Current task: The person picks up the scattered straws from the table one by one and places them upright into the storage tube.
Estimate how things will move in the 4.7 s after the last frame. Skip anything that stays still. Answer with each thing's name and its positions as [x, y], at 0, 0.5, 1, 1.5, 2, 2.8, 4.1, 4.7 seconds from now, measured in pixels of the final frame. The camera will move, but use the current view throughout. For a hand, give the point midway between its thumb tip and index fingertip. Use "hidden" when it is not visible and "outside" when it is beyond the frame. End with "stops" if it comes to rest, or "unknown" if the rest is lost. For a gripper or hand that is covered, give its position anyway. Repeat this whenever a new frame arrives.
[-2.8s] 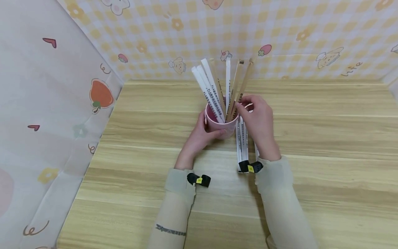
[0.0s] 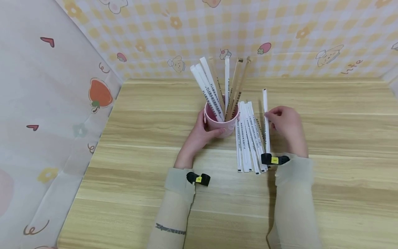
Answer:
white paper-wrapped straw: [267, 124] [283, 97] [303, 74] [297, 72] [261, 82] [242, 93] stops
right hand: [266, 114] [287, 89] [299, 79] [289, 77] [261, 84] [239, 98] [257, 109] [254, 123]

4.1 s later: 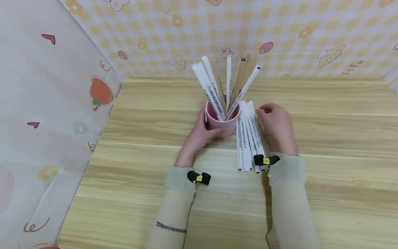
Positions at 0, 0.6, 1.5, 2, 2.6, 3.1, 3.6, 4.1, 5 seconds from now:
white paper-wrapped straw: [256, 135] [259, 134] [268, 117] [278, 95] [295, 79] [292, 77] [259, 89] [245, 90] [241, 90]
right hand: [258, 108] [255, 122] [268, 105] [280, 85] [296, 75] [290, 77] [261, 83] [244, 91] [244, 100]

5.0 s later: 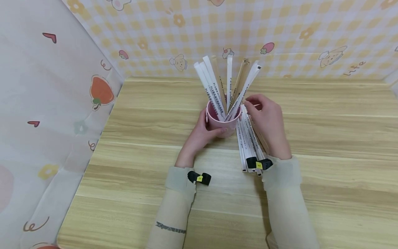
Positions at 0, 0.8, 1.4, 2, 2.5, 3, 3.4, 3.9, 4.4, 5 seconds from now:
brown paper-wrapped straw: [262, 138] [262, 138] [262, 139] [261, 134] [267, 119] [275, 91] [286, 78] [291, 76] [298, 73] [271, 81]
right hand: [244, 100] [252, 120] [252, 125] [255, 124] [263, 104] [275, 87] [280, 82] [283, 81] [285, 79] [264, 84]

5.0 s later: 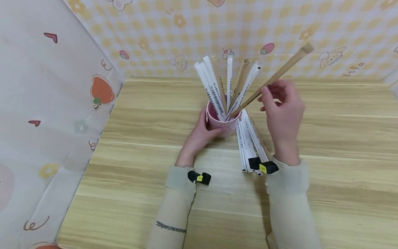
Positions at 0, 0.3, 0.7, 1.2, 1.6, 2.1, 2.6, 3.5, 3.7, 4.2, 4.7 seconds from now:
brown paper-wrapped straw: [271, 81] [257, 86] [245, 92] stops
white paper-wrapped straw: hidden hidden hidden hidden hidden hidden [254, 137] [254, 135] [254, 132] [260, 120] [274, 96]
right hand: [264, 85] [254, 90] [242, 100] [240, 102] [245, 101] [249, 109] [247, 118] [249, 123] [250, 124] [255, 111] [272, 87]

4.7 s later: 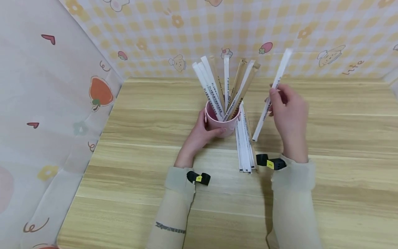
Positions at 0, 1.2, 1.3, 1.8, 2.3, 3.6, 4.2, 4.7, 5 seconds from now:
white paper-wrapped straw: [272, 95] [291, 76] [288, 77] [261, 85] [248, 89] [244, 93] stops
right hand: [270, 86] [279, 77] [275, 77] [256, 84] [242, 93] [248, 102] [247, 119] [244, 128] [245, 127]

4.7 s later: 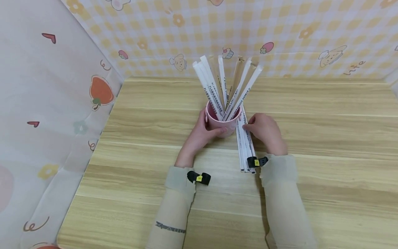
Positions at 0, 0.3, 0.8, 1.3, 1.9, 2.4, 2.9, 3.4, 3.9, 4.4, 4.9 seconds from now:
white paper-wrapped straw: [249, 136] [250, 134] [252, 129] [265, 106] [307, 65] [301, 66] [272, 78] [252, 83] [248, 86] stops
right hand: [245, 128] [246, 127] [250, 124] [265, 99] [288, 75] [281, 76] [263, 83] [245, 97] [240, 103] [244, 104] [251, 112]

